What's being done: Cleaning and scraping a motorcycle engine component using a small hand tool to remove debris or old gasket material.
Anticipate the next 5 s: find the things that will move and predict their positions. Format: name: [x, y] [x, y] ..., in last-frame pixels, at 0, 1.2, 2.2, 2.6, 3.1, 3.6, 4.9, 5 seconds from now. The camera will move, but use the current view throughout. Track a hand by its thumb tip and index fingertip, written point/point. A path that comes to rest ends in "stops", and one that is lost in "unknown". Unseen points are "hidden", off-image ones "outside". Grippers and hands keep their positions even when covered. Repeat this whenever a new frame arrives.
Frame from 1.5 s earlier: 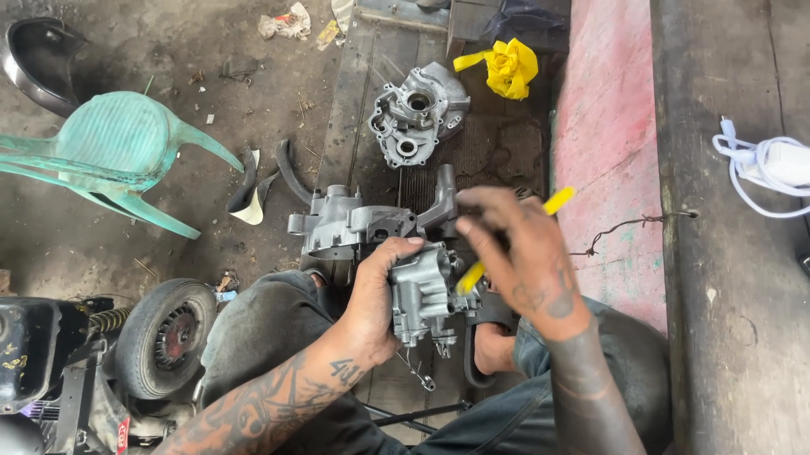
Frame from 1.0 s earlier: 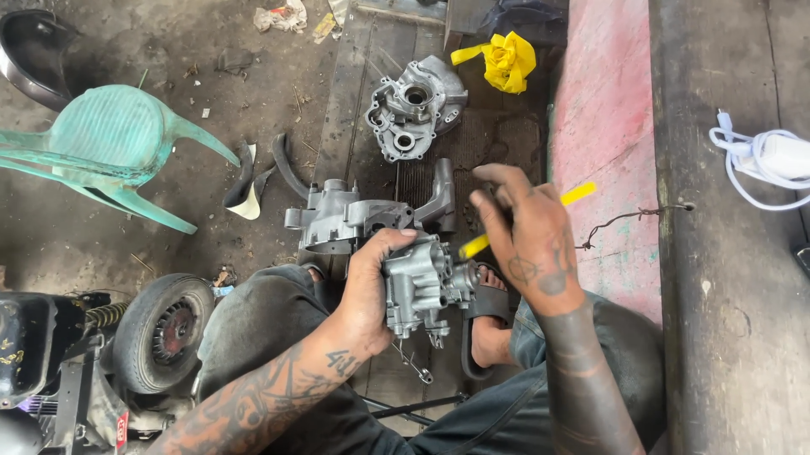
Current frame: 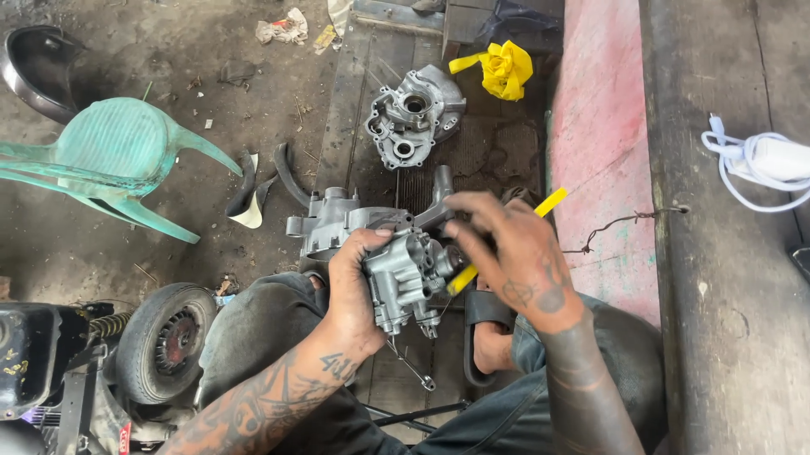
silver carburetor-like engine component: [406, 281] [404, 274] [413, 270] [413, 271] [415, 270] [412, 269] [422, 268] [422, 268]
yellow utility knife: [508, 241] [511, 243] [528, 230] [506, 245] [511, 244] [518, 240] [586, 249] [586, 249]
right hand: [453, 228]/[447, 203] [463, 223]/[461, 207] [478, 200]/[474, 188] [455, 225]/[450, 213] [457, 223]/[454, 211] [464, 213]/[463, 206] [549, 210]/[567, 232] [550, 212]/[568, 233]

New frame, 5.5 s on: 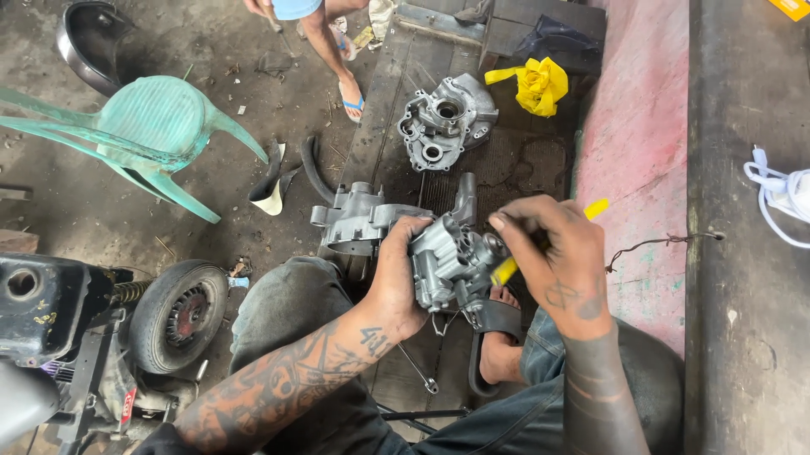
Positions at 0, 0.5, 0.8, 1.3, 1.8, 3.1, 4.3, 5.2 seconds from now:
silver carburetor-like engine component: [453, 263] [470, 301] [467, 300] [467, 300] [469, 303] [471, 311] stops
yellow utility knife: [549, 241] [561, 233] [553, 241] [580, 226] [555, 230] [569, 228] [552, 254] [574, 242]
left hand: [435, 202]/[445, 232] [481, 245]/[476, 268] [477, 235]/[475, 259] [454, 204]/[481, 252] [460, 210]/[481, 252] [466, 240]/[467, 262] [470, 239]/[480, 267] [474, 244]/[481, 273]
right hand: [498, 215]/[501, 217] [508, 211]/[506, 204] [507, 221]/[507, 209] [525, 196]/[528, 187] [507, 206]/[506, 195] [507, 211]/[514, 195] [504, 238]/[503, 223] [505, 229]/[508, 214]

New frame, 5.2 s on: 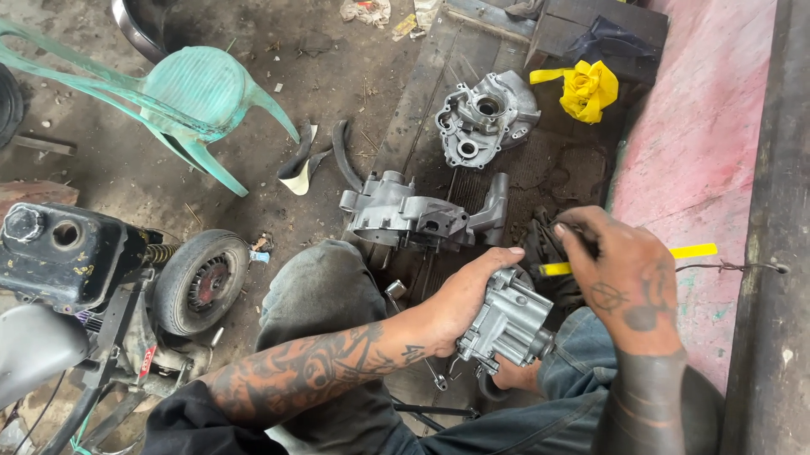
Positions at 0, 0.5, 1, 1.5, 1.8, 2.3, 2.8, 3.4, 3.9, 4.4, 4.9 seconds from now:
yellow utility knife: [626, 260] [606, 276] [628, 266] [577, 267] [591, 270] [616, 266] [607, 280] [608, 281] [615, 277] [602, 285] [604, 272]
left hand: [518, 251]/[522, 280] [519, 252]/[528, 281] [521, 255]/[525, 285] [506, 246]/[529, 259] [512, 251]/[524, 274] [517, 253]/[524, 283] [518, 254]/[527, 286] [519, 258]/[533, 295] [527, 255]/[536, 292] [511, 247]/[524, 273] [511, 247]/[526, 267]
right hand: [553, 239]/[557, 224] [551, 255]/[548, 238] [564, 236]/[567, 223] [523, 254]/[518, 239] [544, 244]/[545, 232] [567, 235]/[570, 222] [558, 252]/[554, 236] [558, 255]/[558, 240] [566, 248]/[567, 236] [556, 258]/[555, 244] [553, 247]/[553, 235]

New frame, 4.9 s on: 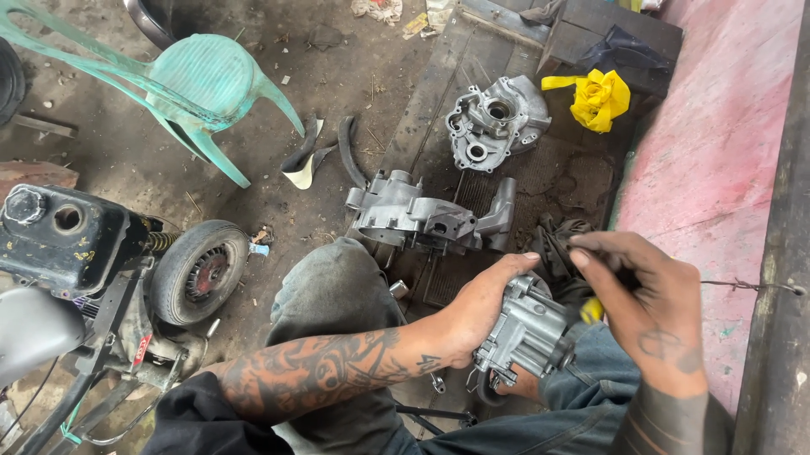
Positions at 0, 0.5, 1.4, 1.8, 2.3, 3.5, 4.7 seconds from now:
left hand: [530, 255]/[543, 276] [532, 255]/[542, 281] [527, 250]/[536, 271] [525, 251]/[533, 270] stops

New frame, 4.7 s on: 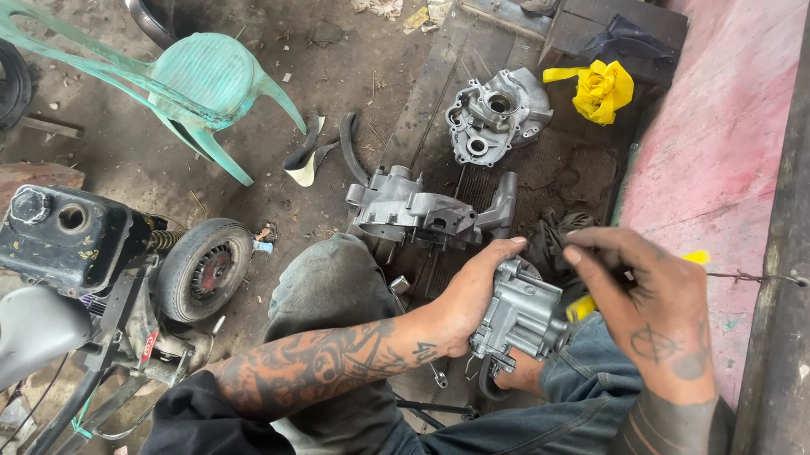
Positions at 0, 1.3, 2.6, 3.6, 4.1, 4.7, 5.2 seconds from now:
right hand: [570, 256]/[572, 241] [577, 246]/[583, 229] [558, 267]/[561, 245] [571, 250]/[577, 231] [560, 258]/[563, 236] [561, 260]/[565, 238] [581, 248]/[587, 231]

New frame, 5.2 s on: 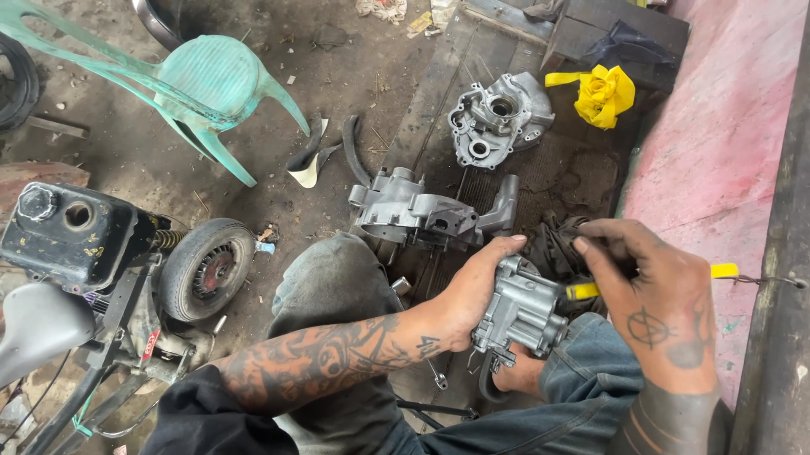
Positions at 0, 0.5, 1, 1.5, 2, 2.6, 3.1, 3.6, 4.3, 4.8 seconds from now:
yellow utility knife: [651, 281] [642, 278] [638, 283] [658, 283] [654, 277] [650, 280] [612, 277] [630, 270] [652, 268] [643, 274]
left hand: [516, 237]/[535, 247] [518, 236]/[526, 255] [516, 237]/[534, 249] [519, 236]/[526, 258] [519, 236]/[527, 255] [516, 234]/[526, 252] [503, 236]/[522, 240] [514, 240]/[527, 254] [515, 239]/[517, 263] [516, 240]/[520, 263]
right hand: [580, 246]/[586, 229] [573, 243]/[578, 225] [571, 254]/[572, 238] [595, 238]/[604, 226] [588, 241]/[593, 226] [584, 245]/[590, 226] [549, 261]/[551, 239] [567, 245]/[573, 226] [588, 239]/[591, 224] [575, 248]/[581, 229]

